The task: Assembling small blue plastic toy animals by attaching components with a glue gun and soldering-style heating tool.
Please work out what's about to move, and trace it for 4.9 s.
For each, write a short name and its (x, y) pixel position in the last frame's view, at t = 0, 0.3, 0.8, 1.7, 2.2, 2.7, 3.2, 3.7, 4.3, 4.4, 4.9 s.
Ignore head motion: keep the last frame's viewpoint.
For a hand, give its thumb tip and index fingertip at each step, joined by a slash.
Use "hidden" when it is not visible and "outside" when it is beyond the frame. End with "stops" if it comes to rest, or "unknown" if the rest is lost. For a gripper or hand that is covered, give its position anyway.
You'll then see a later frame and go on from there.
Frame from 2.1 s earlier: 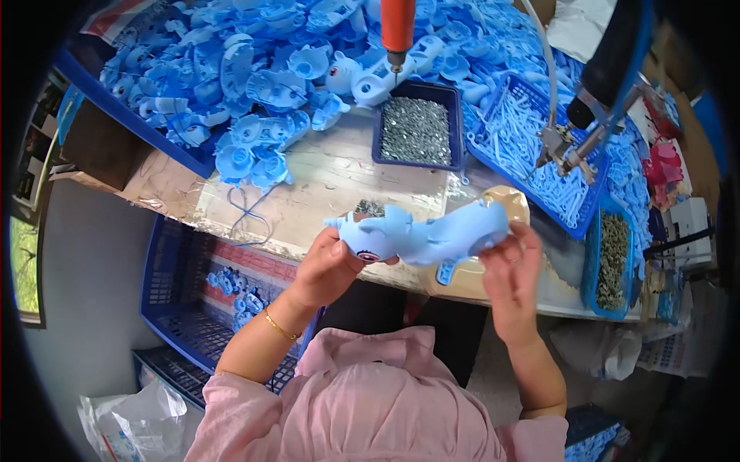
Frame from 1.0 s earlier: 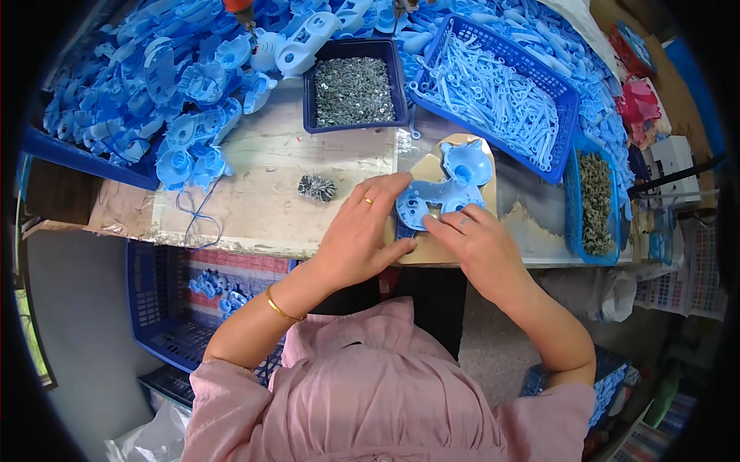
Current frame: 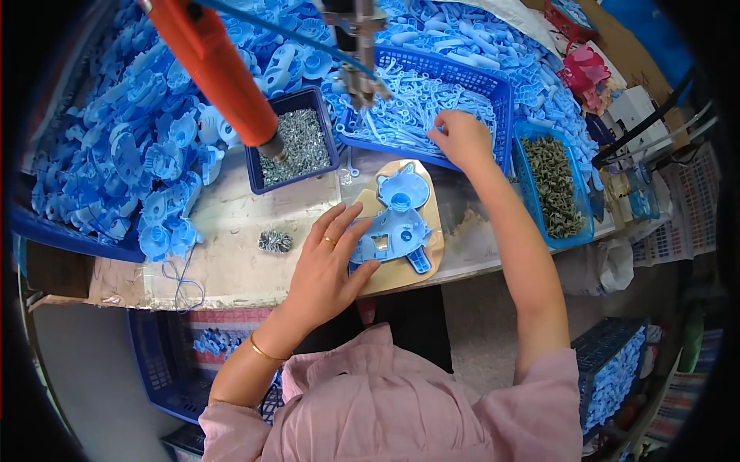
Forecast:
orange electric screwdriver: (216, 72) (216, 72) (216, 72) (216, 72) (216, 72) (216, 72) (216, 72) (216, 72) (216, 72) (216, 72) (287, 66)
thin blue plastic link rod: hidden (435, 126) (389, 199) (391, 226) (390, 255) (394, 259) (377, 236) (379, 238) (381, 238) (372, 239) (372, 239)
left hand: (370, 266)/(369, 222) (369, 264)/(369, 223) (377, 212)/(384, 202) (377, 234)/(382, 224) (399, 250)/(387, 243) (398, 259)/(395, 255) (370, 248)/(364, 216) (366, 246)/(364, 229) (368, 244)/(362, 239) (371, 244)/(365, 239) (278, 174)/(268, 176)
right hand: (433, 133)/(439, 128) (432, 128)/(440, 127) (390, 227)/(396, 219) (541, 188)/(534, 184) (413, 236)/(407, 232) (409, 249)/(406, 245) (414, 231)/(410, 217) (414, 232)/(405, 217) (416, 229)/(410, 219) (411, 223)/(399, 215) (210, 104)/(227, 63)

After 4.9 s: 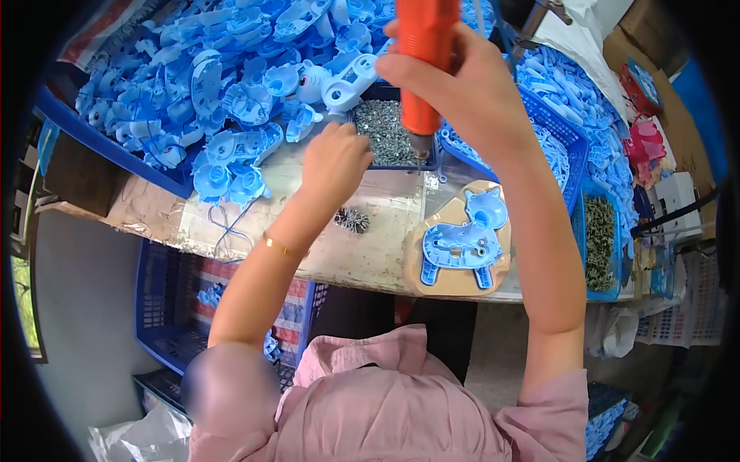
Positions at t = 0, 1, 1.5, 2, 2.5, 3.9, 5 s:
orange electric screwdriver: (424, 60) (484, 89) (525, 121) (527, 127) (527, 134) (470, 121) (342, 24)
black auto-feed screwdriver with hoses: (526, 21) (526, 21) (526, 21) (526, 21) (526, 21) (526, 21) (594, 150)
left hand: (370, 156)/(359, 156) (386, 145)/(386, 139) (442, 237)/(435, 224) (448, 241)/(440, 229) (451, 248)/(443, 237) (448, 251)/(426, 214) (461, 272)/(467, 260)
right hand: (383, 66)/(395, 35) (453, 104)/(446, 74) (467, 148)/(454, 118) (467, 163)/(456, 139) (472, 169)/(459, 134) (430, 154)/(429, 118) (582, 134)/(587, 85)

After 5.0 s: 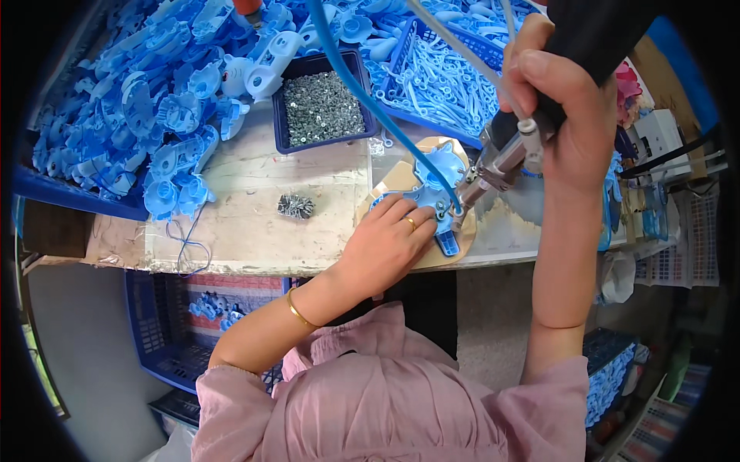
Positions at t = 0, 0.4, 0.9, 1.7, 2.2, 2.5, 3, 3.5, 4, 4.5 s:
blue toy animal body shell: (430, 192) (430, 192) (332, 311) hidden hidden hidden hidden hidden hidden hidden
blue toy animal body shell: (185, 195) (185, 195) (185, 195) (185, 195) (185, 195) (185, 195) (185, 195) (179, 195) (273, 279) (458, 188)
black auto-feed screwdriver with hoses: (555, 81) (552, 90) outside stops
small blue toy leg piece: hidden hidden hidden (498, 209) (413, 212) (385, 222) (385, 221) (383, 240) stops
left hand: (425, 241)/(429, 227) (423, 241)/(425, 230) (278, 339)/(283, 326) (461, 248)/(495, 216) (387, 256)/(409, 217) (368, 264)/(384, 236) (384, 265)/(393, 233) (206, 205)/(200, 195) (205, 269)/(215, 270) (360, 219)/(347, 160)
right hand: (525, 50)/outside (531, 43)/(537, 14) (580, 80)/(578, 70) (495, 228)/(470, 192) (541, 65)/(543, 56) (564, 63)/(563, 53) (458, 259)/(450, 251) (450, 243)/(445, 235) (402, 281)/(386, 233) (467, 243)/(462, 212)

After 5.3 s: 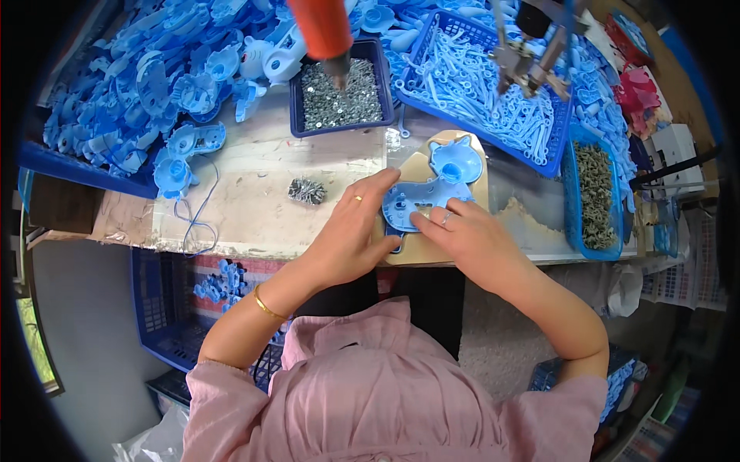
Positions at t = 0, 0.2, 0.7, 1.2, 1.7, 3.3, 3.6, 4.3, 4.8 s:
thin blue plastic link rod: hidden hidden hidden (545, 148) (451, 226) (458, 239) (454, 239) (429, 205) (430, 207)
left hand: (395, 242)/(397, 171) (392, 242)/(393, 174) (405, 236)/(414, 183) (423, 226)/(434, 178) (442, 234)/(442, 225) (449, 240)/(439, 229) (446, 246)/(444, 234) (409, 211)/(407, 185) (409, 215)/(403, 206)
right hand: (446, 239)/(415, 216) (444, 224)/(426, 203) (487, 116)/(497, 115) (546, 134)/(540, 132) (601, 190)/(599, 181) (466, 228)/(500, 213) (466, 238)/(485, 220) (454, 201)/(466, 185) (453, 209)/(459, 197)

